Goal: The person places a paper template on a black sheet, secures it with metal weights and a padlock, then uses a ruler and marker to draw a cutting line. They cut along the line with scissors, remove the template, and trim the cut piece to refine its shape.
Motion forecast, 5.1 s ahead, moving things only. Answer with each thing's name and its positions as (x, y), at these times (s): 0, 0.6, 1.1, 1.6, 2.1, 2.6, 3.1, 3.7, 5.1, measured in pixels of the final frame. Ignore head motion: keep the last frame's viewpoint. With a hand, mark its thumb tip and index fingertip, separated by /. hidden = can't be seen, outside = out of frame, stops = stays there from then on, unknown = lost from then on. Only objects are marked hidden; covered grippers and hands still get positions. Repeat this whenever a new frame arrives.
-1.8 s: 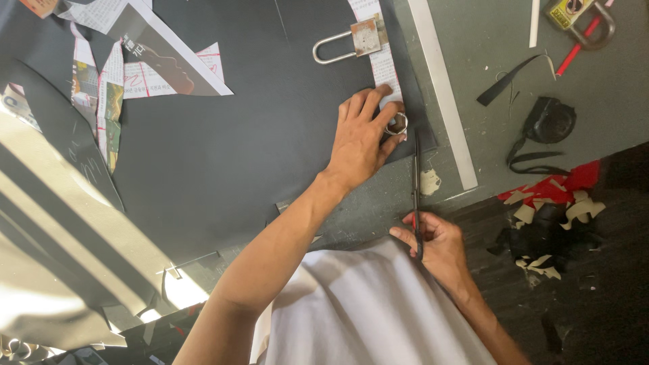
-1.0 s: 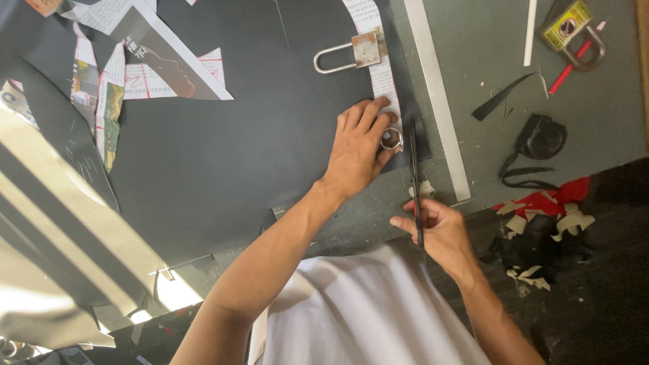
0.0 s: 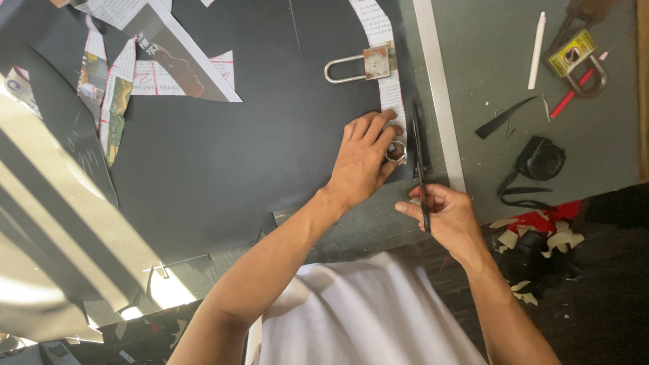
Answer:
black scissors with red-accented handles: (421, 172) (420, 160) (420, 146) (420, 131) (420, 118) (420, 106) (428, 88) (443, 63) (432, 21)
left hand: (396, 164)/(400, 132) (394, 162)/(400, 130) (392, 162)/(399, 130) (393, 162)/(399, 128) (394, 159)/(400, 127) (396, 158)/(400, 124) (392, 154)/(401, 118) (396, 151)/(404, 115) (398, 148)/(403, 111)
right hand: (400, 209)/(410, 200) (399, 195)/(408, 188) (400, 183)/(409, 175) (400, 168)/(410, 163) (401, 154)/(409, 150) (401, 138)/(408, 135) (409, 126)/(415, 123) (436, 104)/(441, 98) (427, 66)/(432, 62)

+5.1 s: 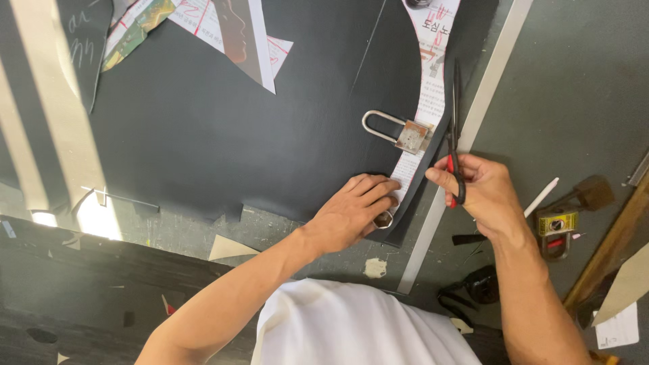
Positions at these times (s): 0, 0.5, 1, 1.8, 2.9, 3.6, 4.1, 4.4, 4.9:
black scissors with red-accented handles: (453, 142) (454, 131) (445, 122) (443, 103) (442, 74) (419, 256) (434, 270) (436, 268) (432, 273)
rusty silver long-shackle padlock: (403, 134) (403, 134) (403, 134) (403, 134) (403, 134) (403, 134) (403, 134) (403, 134) (389, 143)
long narrow black offcut strip: hidden hidden hidden hidden hidden (437, 150) (445, 178) (445, 172) (445, 172)
left hand: (374, 230)/(394, 206) (375, 228)/(395, 204) (374, 229)/(392, 206) (374, 225)/(392, 205) (374, 229)/(391, 208) (380, 230)/(394, 211) (368, 236)/(385, 221) (369, 235)/(387, 216) (404, 157)/(393, 129)
right hand: (431, 177)/(436, 172) (430, 165)/(434, 164) (422, 149)/(426, 153) (419, 121)/(422, 129) (421, 88)/(421, 97) (405, 284)/(403, 278) (409, 294)/(416, 283) (410, 295)/(419, 285) (408, 301)/(416, 290)

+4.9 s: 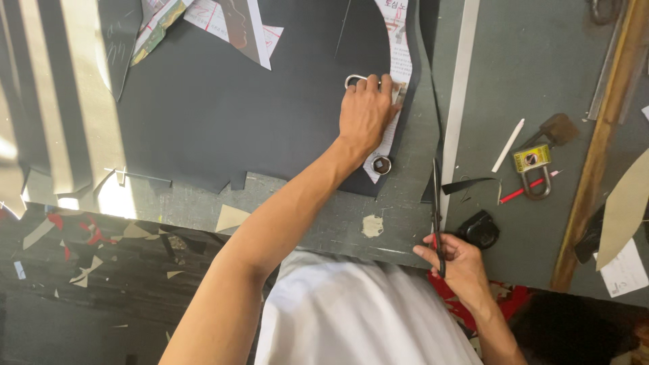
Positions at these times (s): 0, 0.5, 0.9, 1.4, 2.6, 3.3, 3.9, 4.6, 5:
black scissors with red-accented handles: (437, 222) (431, 231) (427, 242) (468, 212) (406, 51) (418, 248) (410, 237) stops
rusty silver long-shackle padlock: (383, 89) (414, 105) (403, 74) stops
left hand: (398, 107)/(385, 81) (381, 115)/(417, 87) (343, 126)/(348, 114) (348, 132)/(349, 119) (380, 144)/(380, 52) (341, 187)/(322, 170) stops
right hand: (418, 252)/(424, 244) (416, 259)/(423, 250) (421, 272)/(425, 259) (450, 232)/(454, 208) (399, 90)/(423, 43) (424, 289)/(423, 267) (413, 280)/(415, 259) stops

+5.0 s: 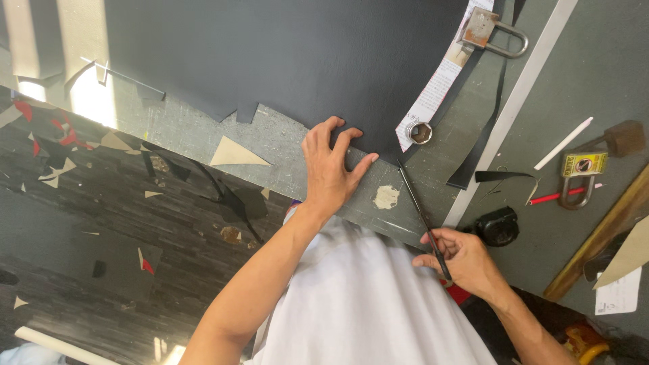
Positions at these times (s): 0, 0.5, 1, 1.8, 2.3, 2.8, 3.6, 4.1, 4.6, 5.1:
black scissors with red-accented handles: (425, 222) (424, 222) (420, 218) (412, 204) (406, 195) (403, 190) (379, 195) (372, 177) stops
large black sheet: (284, 38) (284, 38) (284, 38) (284, 38) (284, 38) (284, 38) outside outside (297, 2) (296, 4)
left hand: (375, 158)/(359, 133) (375, 157)/(358, 132) (374, 157)/(358, 132) (373, 157)/(358, 132) (372, 156)/(356, 131) (373, 155)/(358, 127) (413, 96)/(447, 81) (405, 107)/(417, 88) (403, 107)/(414, 87) (400, 108)/(412, 88)
right hand: (416, 264)/(423, 247) (413, 263)/(421, 246) (408, 257)/(417, 245) (396, 242)/(407, 232) (391, 234)/(400, 223) (387, 225)/(397, 215) (355, 222)/(358, 215) (339, 193)/(347, 189) stops

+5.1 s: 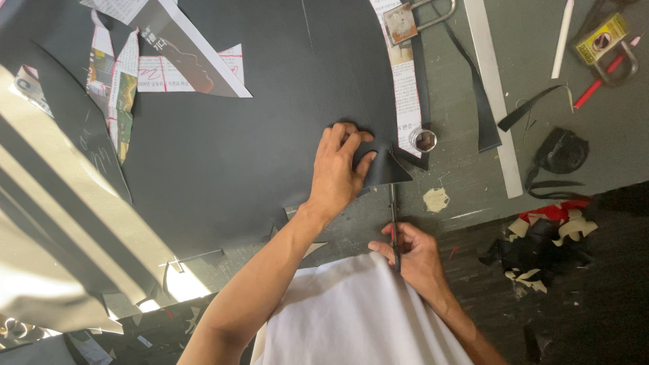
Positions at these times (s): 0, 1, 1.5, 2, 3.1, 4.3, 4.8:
black scissors with red-accented handles: (394, 215) (394, 198) (397, 185) (397, 171) (401, 139) (405, 104) (406, 93)
large black sheet: (251, 137) (249, 134) (252, 132) (254, 131) (256, 124) stops
left hand: (372, 158)/(369, 138) (370, 157)/(370, 151) (371, 155)/(371, 149) (372, 153)/(372, 147) (369, 145)/(369, 141) stops
right hand: (371, 247)/(381, 236) (372, 228)/(382, 219) (376, 217)/(384, 207) (378, 205)/(387, 197) (383, 171)/(390, 171) (391, 139)/(398, 143) (396, 129)/(403, 134)

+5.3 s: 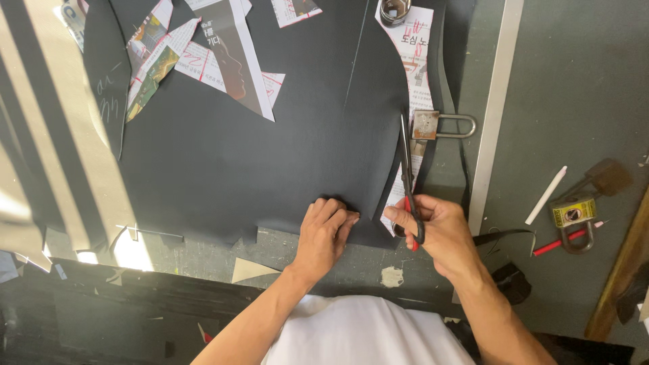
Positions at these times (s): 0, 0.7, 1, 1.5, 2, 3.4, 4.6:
black scissors with red-accented handles: (408, 182) (412, 170) (413, 158) (417, 144) (422, 131) (422, 87) (424, 88)
left hand: (353, 221)/(355, 215) (353, 221)/(355, 216) (353, 220)/(354, 217) (353, 220)/(355, 215) (353, 218)/(355, 214) (351, 217)/(355, 211) (341, 209)/(333, 204)
right hand: (390, 213)/(395, 214) (393, 205)/(399, 205) (395, 191)/(401, 191) (401, 179)/(409, 178) (411, 167)/(418, 164) (421, 132)/(429, 125) (417, 139)/(428, 131)

